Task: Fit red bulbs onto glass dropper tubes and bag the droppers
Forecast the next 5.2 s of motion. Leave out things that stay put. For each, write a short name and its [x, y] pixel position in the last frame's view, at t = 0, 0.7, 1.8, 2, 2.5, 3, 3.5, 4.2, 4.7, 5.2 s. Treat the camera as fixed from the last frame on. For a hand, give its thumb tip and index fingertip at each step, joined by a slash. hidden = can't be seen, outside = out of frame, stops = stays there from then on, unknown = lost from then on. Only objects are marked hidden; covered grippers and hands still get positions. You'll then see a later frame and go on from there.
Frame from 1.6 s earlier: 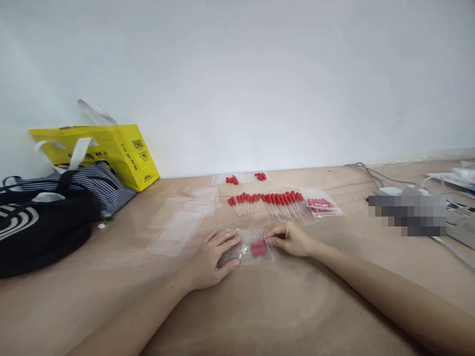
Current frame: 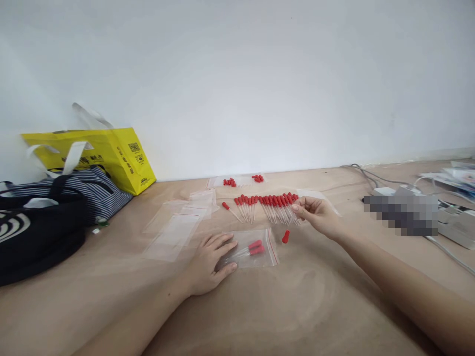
glass dropper with red bulb: [289, 228] [291, 225] [250, 245] [250, 245] [246, 244] stops
glass dropper with red bulb: [231, 211] [231, 211] [231, 211] [231, 211] [231, 211] [233, 208] [245, 211] [277, 231] [289, 236] [284, 239]
right hand: [293, 208]/[297, 214] [297, 227]/[297, 233] [269, 251]/[269, 245] [264, 256]/[269, 249] [258, 218]/[261, 219] [234, 214]/[240, 212] [256, 205]/[257, 209] [277, 231]/[277, 236] [300, 235]/[292, 234] [292, 240]/[280, 241]

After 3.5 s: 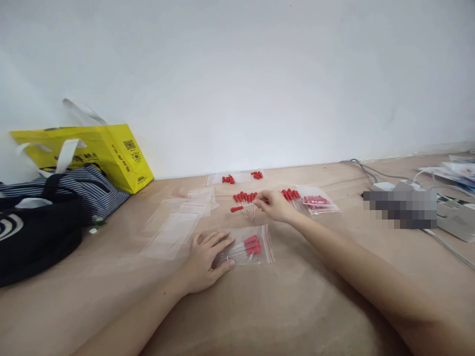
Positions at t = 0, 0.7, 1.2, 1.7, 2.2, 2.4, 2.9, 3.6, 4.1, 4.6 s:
glass dropper with red bulb: [243, 208] [276, 228] [289, 232] [284, 236] [272, 240] [263, 243] [253, 246] hidden hidden hidden
right hand: [255, 202]/[256, 206] [276, 228]/[276, 233] [300, 231]/[291, 230] [292, 236]/[280, 238] [272, 244]/[271, 244] [270, 245]/[260, 239] [263, 249]/[264, 246] [262, 250]/[261, 247] [243, 208]/[243, 208] [230, 202]/[235, 206]

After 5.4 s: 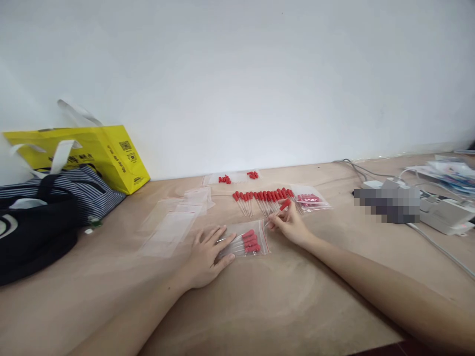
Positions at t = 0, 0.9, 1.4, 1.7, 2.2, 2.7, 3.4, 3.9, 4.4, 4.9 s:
clear zip bag: [243, 240] [243, 239] [242, 239] [242, 238] [242, 237] [243, 236] [232, 240] [230, 230] [229, 228] [230, 224]
glass dropper with red bulb: [279, 211] [257, 228] [247, 230] [242, 232] [240, 231] [238, 232] hidden hidden hidden hidden
right hand: [270, 217]/[279, 205] [263, 230]/[264, 225] [253, 226]/[255, 224] [250, 224]/[247, 225] [252, 223]/[250, 225] [256, 222]/[255, 215] [251, 237]/[251, 229] [243, 245]/[248, 236] [251, 236]/[253, 238] [248, 235]/[254, 238]

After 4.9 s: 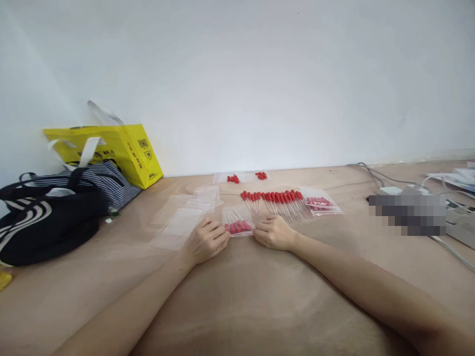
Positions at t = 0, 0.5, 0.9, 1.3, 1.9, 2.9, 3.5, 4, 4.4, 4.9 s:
clear zip bag: [237, 222] [236, 221] [233, 223] [232, 224] [246, 222] [318, 197] stops
clear zip bag: hidden hidden hidden hidden hidden [219, 223] [223, 225] [232, 232] [239, 238] [241, 239]
glass dropper with red bulb: hidden hidden hidden [246, 202] [246, 202] [246, 202] [246, 199] [243, 199] [285, 208] [282, 214]
left hand: [230, 237]/[228, 238] [240, 236]/[238, 242] [223, 238]/[229, 239] [219, 239]/[221, 243] [211, 227]/[213, 222] [235, 240]/[235, 226] [236, 245]/[239, 231] [237, 253]/[247, 241] [241, 257]/[250, 237] [242, 255]/[243, 224]
right hand: [254, 233]/[261, 237] [248, 237]/[252, 239] [251, 235]/[254, 237] [251, 234]/[249, 233] [264, 222]/[254, 214] [284, 215]/[280, 215] [249, 202]/[252, 201] [249, 201]/[252, 201] [276, 216]/[282, 194] [281, 210]/[289, 210]

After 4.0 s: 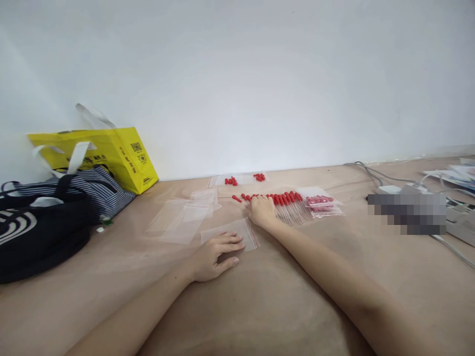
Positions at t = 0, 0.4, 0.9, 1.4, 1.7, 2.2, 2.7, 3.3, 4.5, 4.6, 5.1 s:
clear zip bag: [231, 237] [239, 244] [241, 245] [241, 243] [240, 241] [240, 243] [243, 243] [243, 244] [247, 241] stops
glass dropper with red bulb: [241, 203] [285, 212] [283, 218] [265, 228] [255, 236] [244, 243] [245, 245] [245, 245] [247, 243] [247, 241] [247, 245]
glass dropper with red bulb: hidden [248, 201] [248, 201] [248, 201] [248, 201] [248, 201] [248, 201] hidden [274, 228] [268, 233] [248, 240]
left hand: [237, 260]/[247, 247] [241, 264]/[250, 243] [243, 262]/[242, 229] [244, 262]/[244, 229] [244, 262]/[245, 232] [234, 250]/[237, 235] [234, 254]/[238, 238] [233, 255]/[238, 238] [237, 255]/[242, 237] stops
right hand: [248, 204]/[251, 204] [276, 220]/[282, 196] [281, 214]/[289, 213] [273, 223]/[271, 221] [262, 236]/[263, 228] [255, 240]/[257, 239] [253, 199]/[254, 200] [240, 195]/[243, 194] [282, 218]/[285, 220] [276, 227]/[279, 227] [261, 244]/[264, 241]

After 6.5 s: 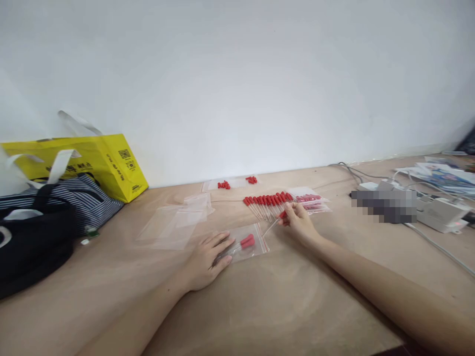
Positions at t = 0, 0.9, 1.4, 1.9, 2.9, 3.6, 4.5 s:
glass dropper with red bulb: [278, 220] [240, 238] [239, 240] [239, 240] [239, 237] hidden hidden
glass dropper with red bulb: [249, 207] [249, 207] hidden hidden [275, 226] [248, 234] hidden
right hand: [286, 203]/[288, 211] [257, 242]/[261, 236] [244, 201]/[247, 199] [244, 196]/[247, 199] [279, 215]/[285, 216] [262, 238]/[265, 233] [264, 198]/[264, 198]

